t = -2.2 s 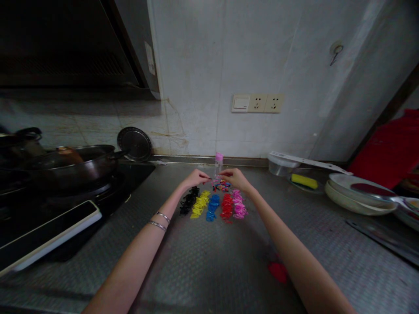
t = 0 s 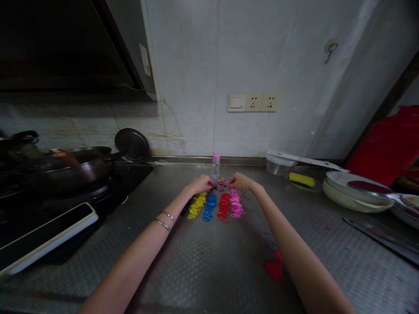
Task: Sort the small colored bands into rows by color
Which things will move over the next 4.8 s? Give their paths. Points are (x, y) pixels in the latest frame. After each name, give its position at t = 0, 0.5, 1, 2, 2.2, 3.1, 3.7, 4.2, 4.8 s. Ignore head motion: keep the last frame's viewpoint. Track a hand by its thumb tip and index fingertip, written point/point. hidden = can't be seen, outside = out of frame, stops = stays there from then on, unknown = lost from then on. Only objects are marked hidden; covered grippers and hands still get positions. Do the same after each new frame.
small black rubber band: hidden hidden hidden hidden hidden (213, 188) (214, 188) (212, 188) (194, 185)
left hand: (212, 188)/(214, 188) (223, 196)/(224, 196) unknown
right hand: (232, 187)/(228, 189) (230, 188)/(225, 189) (233, 192)/(227, 193) (223, 189)/(221, 190) (223, 189)/(221, 191) (227, 191)/(227, 193) (232, 187)/(228, 188) (232, 185)/(229, 187) (221, 185)/(218, 184)

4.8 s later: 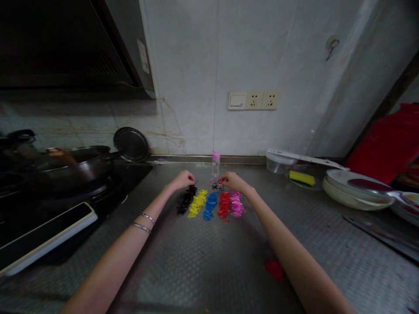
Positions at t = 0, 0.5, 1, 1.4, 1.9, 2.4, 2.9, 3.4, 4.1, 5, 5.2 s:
small black rubber band: (215, 188) (213, 187) (209, 186) (192, 186) hidden hidden hidden hidden hidden hidden hidden
left hand: (194, 183)/(196, 184) (187, 183)/(189, 183) (183, 180)/(184, 182) (182, 181)/(183, 182) (183, 181)/(183, 183) (183, 181)/(183, 182) (183, 181)/(183, 183) (183, 181)/(183, 182) (194, 181)/(196, 182) (220, 186)/(221, 187) (220, 187)/(220, 189)
right hand: (221, 183)/(218, 183) (217, 187)/(214, 187) (213, 186)/(212, 186) (196, 187)/(194, 187) (218, 186)/(215, 186) unknown

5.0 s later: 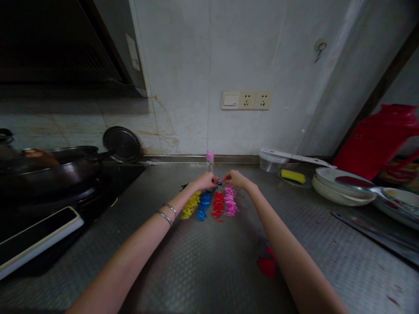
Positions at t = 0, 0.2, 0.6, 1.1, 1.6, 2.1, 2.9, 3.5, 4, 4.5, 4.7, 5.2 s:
small black rubber band: (217, 185) (216, 185) (215, 186) (191, 179) hidden hidden hidden hidden hidden hidden hidden hidden
left hand: (214, 186)/(215, 187) (214, 187)/(214, 189) (213, 186)/(213, 188) (188, 179)/(191, 181) (179, 178)/(180, 180) (176, 176)/(176, 180) (175, 177)/(175, 180) (175, 177)/(175, 180) (176, 179)/(178, 181) (196, 181)/(199, 180) (200, 183)/(203, 183) (204, 182)/(204, 183)
right hand: (228, 182)/(223, 182) (228, 182)/(223, 182) (228, 183)/(223, 183) (227, 183)/(222, 184) (225, 185)/(220, 186) (217, 189)/(211, 189) (213, 188)/(212, 190) (218, 187)/(217, 188) (238, 192)/(238, 194) stops

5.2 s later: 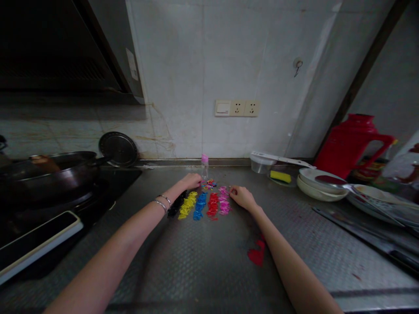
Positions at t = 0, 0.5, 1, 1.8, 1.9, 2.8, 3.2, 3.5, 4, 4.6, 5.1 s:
small pink rubber band: (201, 182) (221, 185) hidden hidden hidden hidden hidden hidden hidden hidden hidden
left hand: (200, 184)/(200, 185) (220, 185)/(220, 184) (193, 171)/(191, 178) (168, 172)/(169, 179) (168, 173)/(169, 179) (168, 174)/(170, 180) (168, 174)/(170, 180) (178, 176)/(179, 177) (200, 182)/(201, 184) (212, 182)/(213, 183) (216, 184)/(217, 184)
right hand: (231, 194)/(230, 195) (231, 194)/(231, 195) (231, 193)/(231, 195) (225, 186)/(222, 186) (223, 184)/(219, 183) (211, 188)/(207, 189) (209, 190)/(205, 191) (219, 182)/(215, 182) (226, 180)/(223, 180) stops

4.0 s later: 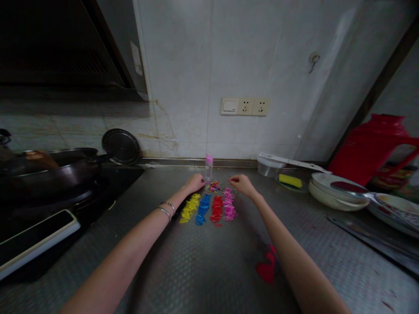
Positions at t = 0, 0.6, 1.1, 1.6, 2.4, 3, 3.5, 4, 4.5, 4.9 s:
small black rubber band: hidden hidden hidden (218, 189) (205, 184) (186, 189) hidden hidden hidden hidden
small pink rubber band: hidden hidden hidden hidden hidden hidden hidden (215, 185) (218, 184) (222, 179)
left hand: (204, 183)/(204, 185) (216, 184)/(217, 185) (221, 186)/(221, 186) (177, 175)/(176, 179) (174, 176)/(175, 181) (173, 176)/(174, 181) (177, 178)/(178, 182) (212, 190)/(213, 189) (211, 188)/(213, 190) (218, 181)/(220, 182)
right hand: (231, 182)/(227, 182) (233, 181)/(229, 180) (232, 182)/(228, 181) (222, 189)/(220, 189) (209, 186)/(209, 187) (190, 190)/(188, 188) (221, 185)/(218, 185) (224, 184)/(220, 183) (226, 182)/(223, 181) (229, 180)/(225, 179)

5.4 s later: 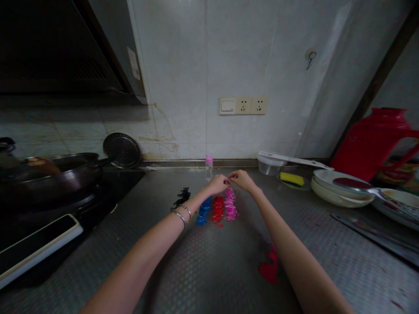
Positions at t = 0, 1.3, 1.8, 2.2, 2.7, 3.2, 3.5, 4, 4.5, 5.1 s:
left hand: (228, 186)/(231, 186) (175, 174)/(176, 179) (175, 174)/(176, 179) (174, 174)/(176, 179) (176, 175)/(177, 180) (193, 183)/(193, 184) (207, 190)/(207, 191) (208, 191)/(208, 192) (204, 189)/(206, 190) (204, 193)/(207, 192)
right hand: (232, 179)/(228, 178) (225, 187)/(224, 188) (228, 186)/(226, 185) (221, 187)/(220, 186) (222, 190)/(219, 190) (224, 195)/(221, 195) (227, 194)/(226, 195) (229, 194)/(230, 196) stops

